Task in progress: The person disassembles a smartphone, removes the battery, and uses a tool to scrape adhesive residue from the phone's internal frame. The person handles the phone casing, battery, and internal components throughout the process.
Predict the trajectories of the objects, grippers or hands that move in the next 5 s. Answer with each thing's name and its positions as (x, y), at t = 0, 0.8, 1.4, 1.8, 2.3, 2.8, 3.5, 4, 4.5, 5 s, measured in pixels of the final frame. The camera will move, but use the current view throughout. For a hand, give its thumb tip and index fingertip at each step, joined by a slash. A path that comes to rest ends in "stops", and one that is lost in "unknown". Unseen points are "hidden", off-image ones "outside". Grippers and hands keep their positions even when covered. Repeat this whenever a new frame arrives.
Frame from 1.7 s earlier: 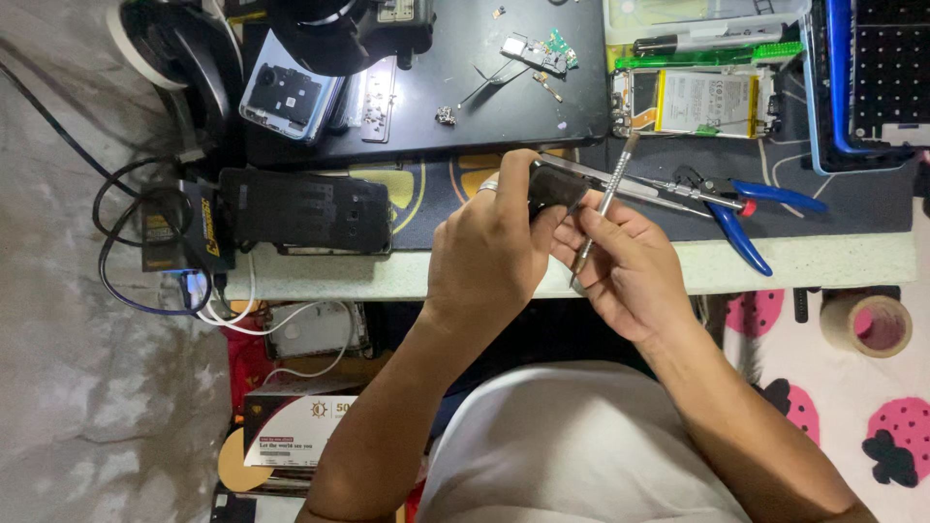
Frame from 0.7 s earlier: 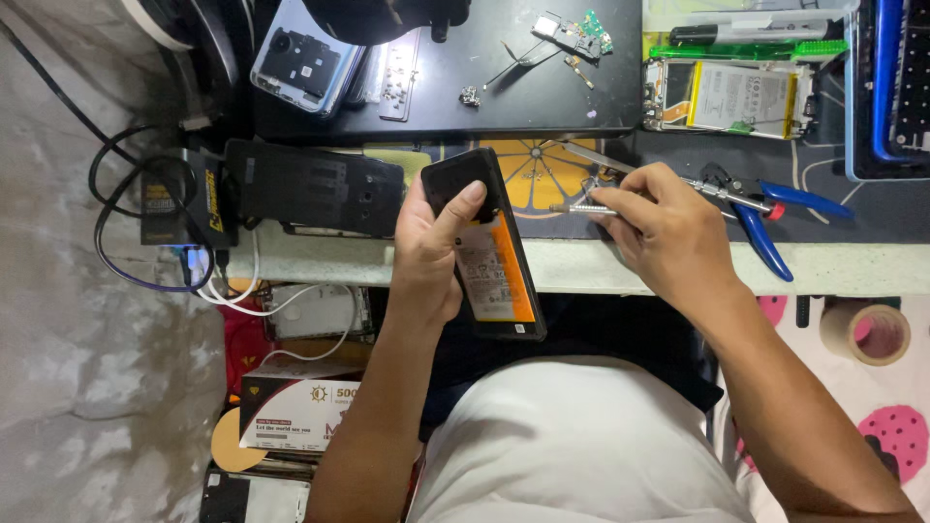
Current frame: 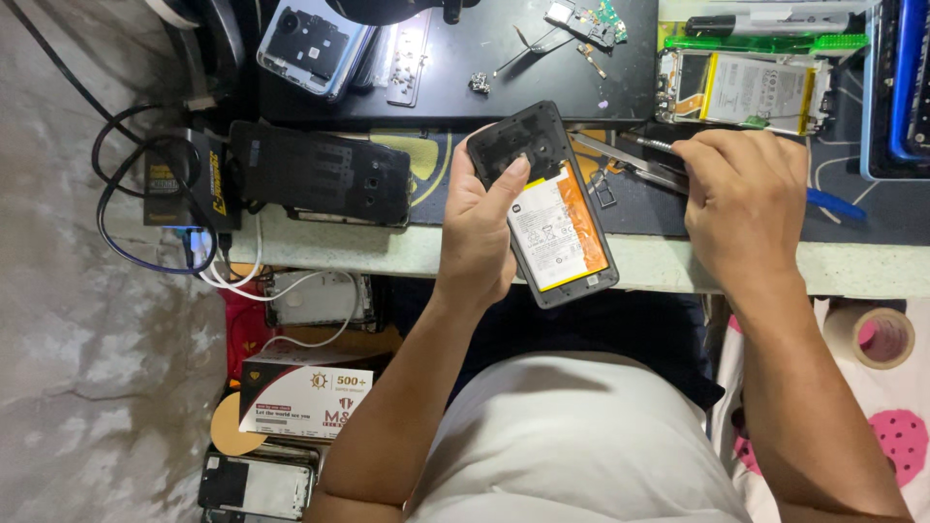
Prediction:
black smartphone: (542, 206) (596, 199) (608, 230) (606, 230) (609, 236) (612, 247) stops
metal pry knife: (664, 147) (691, 152) stops
left hand: (519, 162)/(510, 133) (527, 168)/(520, 122) (537, 184)/(558, 169) (543, 187)/(561, 174) (554, 193)/(566, 183) (550, 187)/(572, 170) (568, 202)/(583, 184) (570, 204)/(585, 196) (567, 207)/(583, 163) (553, 202)/(576, 174)
right hand: (694, 169)/(684, 159) (617, 262)/(599, 191) (637, 245)/(614, 185) (629, 256)/(633, 185) (626, 263)/(641, 190) (637, 266)/(625, 201) (642, 275)/(638, 208) (636, 278)/(653, 210) (635, 277)/(652, 212) (631, 282)/(646, 215)

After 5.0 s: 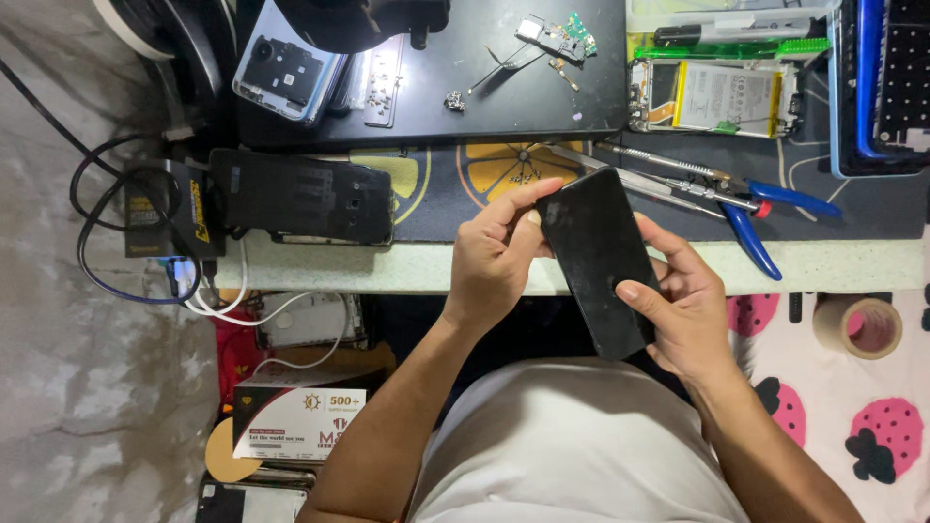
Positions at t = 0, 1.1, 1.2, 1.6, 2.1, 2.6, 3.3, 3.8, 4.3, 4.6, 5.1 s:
black smartphone: (602, 261) (637, 242) (639, 220) (652, 252) (655, 252) (663, 261) (685, 253) (682, 252) (654, 267) (618, 257) (499, 215)
left hand: (537, 214)/(559, 185) (525, 256)/(535, 198) (530, 260)/(528, 190) (559, 283)/(567, 216) (549, 265)/(564, 220) (549, 265)/(566, 255) (589, 301)/(601, 281) (596, 313)/(611, 277) (593, 313)/(616, 270) (556, 295)/(579, 250) (452, 270)/(466, 221)
right hand: (619, 289)/(631, 222) (709, 214)/(699, 157) (711, 214)/(725, 157) (690, 226)/(721, 185) (689, 229)/(726, 191) (692, 236)/(725, 192) (698, 216)/(703, 162) (689, 217)/(682, 164) (643, 234)/(614, 179) (603, 150)/(598, 122) (526, 376)/(514, 328)

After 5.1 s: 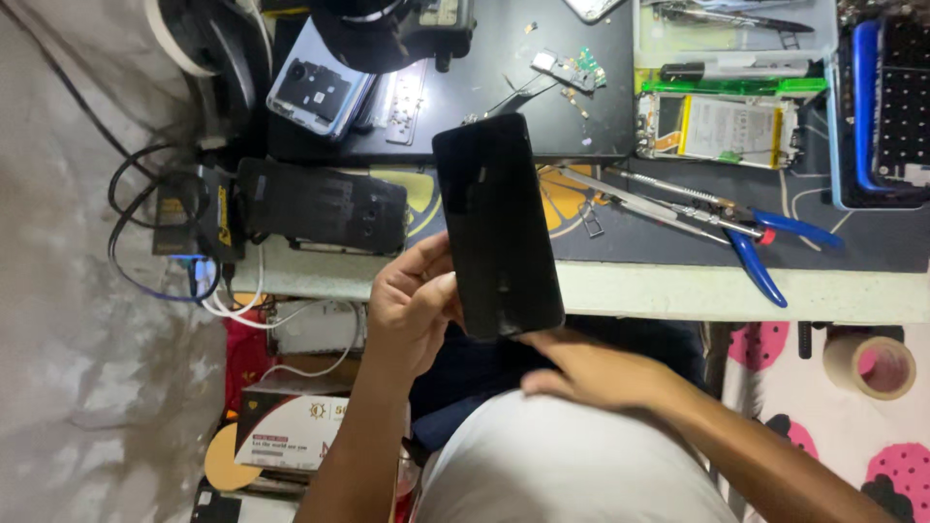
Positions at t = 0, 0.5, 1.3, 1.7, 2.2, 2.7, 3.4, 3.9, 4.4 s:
black smartphone: (497, 227) (499, 226) (491, 221) (503, 226) (534, 229) (574, 220) (580, 232) (564, 237) (573, 245)
left hand: (452, 276)/(466, 232) (454, 276)/(468, 235) (448, 272)/(461, 225) (458, 274)/(472, 230) (504, 283)/(509, 238) (557, 279)/(548, 212) (532, 223)/(512, 156) (501, 205)/(500, 173) (495, 210)/(507, 195)
right hand: (521, 385)/(510, 338) (494, 401)/(493, 376) (508, 400)/(504, 384) (499, 286)/(491, 264) (600, 354)/(607, 328) (572, 322)/(607, 204) (580, 324)/(622, 208) (572, 327)/(605, 210) (591, 332)/(607, 218)

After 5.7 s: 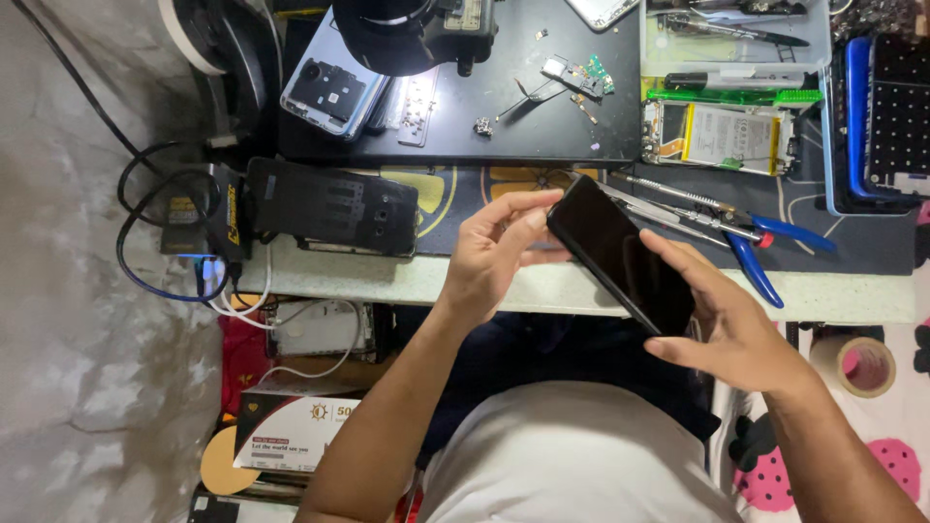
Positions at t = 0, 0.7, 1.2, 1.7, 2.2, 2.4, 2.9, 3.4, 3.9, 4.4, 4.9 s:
black smartphone: (623, 259) (633, 259) (632, 258) (631, 261) (632, 261) (631, 263) (632, 266) (630, 275) (631, 278) (621, 278) (623, 277)
left hand: (535, 219)/(557, 197) (574, 232)/(572, 187) (579, 244)/(571, 186) (582, 250)/(573, 189) (589, 259)/(576, 193) (590, 262)/(575, 194) (589, 264)/(575, 194) (590, 254)/(580, 200) (601, 254)/(585, 194) (580, 237)/(594, 210) (562, 228)/(575, 201)
right hand: (651, 353)/(645, 239) (716, 278)/(625, 266) (707, 275)/(625, 265) (707, 277)/(625, 267) (708, 276)/(625, 265) (705, 273)/(626, 263) (711, 278)/(626, 266) (722, 304)/(621, 286) (695, 342)/(610, 286) (607, 358)/(637, 265) (609, 353)/(642, 269)

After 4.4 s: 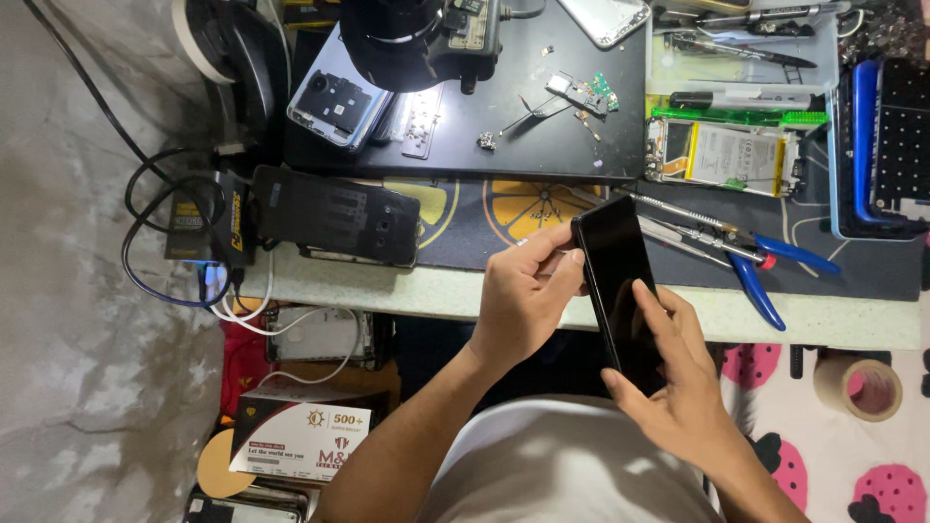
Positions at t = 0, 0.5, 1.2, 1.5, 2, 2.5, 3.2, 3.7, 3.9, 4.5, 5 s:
black smartphone: (622, 295) (623, 294) (631, 300) (633, 300) (640, 300) (642, 294) (631, 286) (629, 290) (623, 296) (629, 321) (629, 327)
left hand: (581, 254)/(596, 226) (564, 244)/(577, 217) (553, 265)/(571, 250) (555, 270)/(572, 254) (563, 274)/(577, 259) (568, 275)/(580, 260) (573, 285)/(594, 270) (574, 289)/(601, 260) (573, 290)/(595, 244) (571, 305)/(591, 275) (571, 296)/(586, 284)
right hand: (606, 374)/(638, 283) (608, 368)/(643, 287) (628, 372)/(648, 296) (638, 372)/(650, 295) (652, 372)/(658, 297) (651, 358)/(638, 291) (625, 338)/(597, 282) (627, 348)/(594, 294) (630, 357)/(595, 298) (635, 369)/(596, 317) (639, 382)/(596, 324)

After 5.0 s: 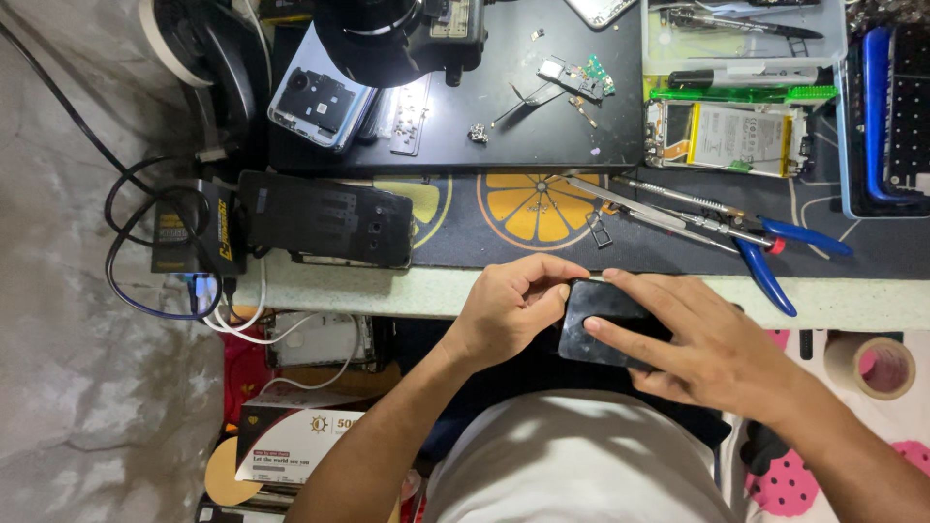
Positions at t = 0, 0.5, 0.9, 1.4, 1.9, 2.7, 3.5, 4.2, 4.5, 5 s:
black smartphone: (625, 323) (620, 282) (614, 236) (640, 247) (653, 255) (622, 268) (592, 260) (610, 258) (626, 256) (643, 241)
left hand: (565, 292)/(580, 279) (520, 271)/(540, 248) (512, 270)/(524, 240) (540, 284)/(554, 255) (556, 294)/(573, 278) (569, 273)/(593, 263) (574, 283)/(576, 276) (575, 279)/(569, 231) (573, 277)/(564, 225) (561, 280)/(555, 237)
right hand: (637, 379)/(590, 322) (634, 333)/(639, 258) (655, 300)/(710, 240) (632, 255)/(634, 238) (649, 263)/(645, 242) (620, 280)/(604, 259) (589, 309)/(608, 229) (608, 296)/(613, 228) (630, 288)/(613, 230) (680, 264)/(621, 233)

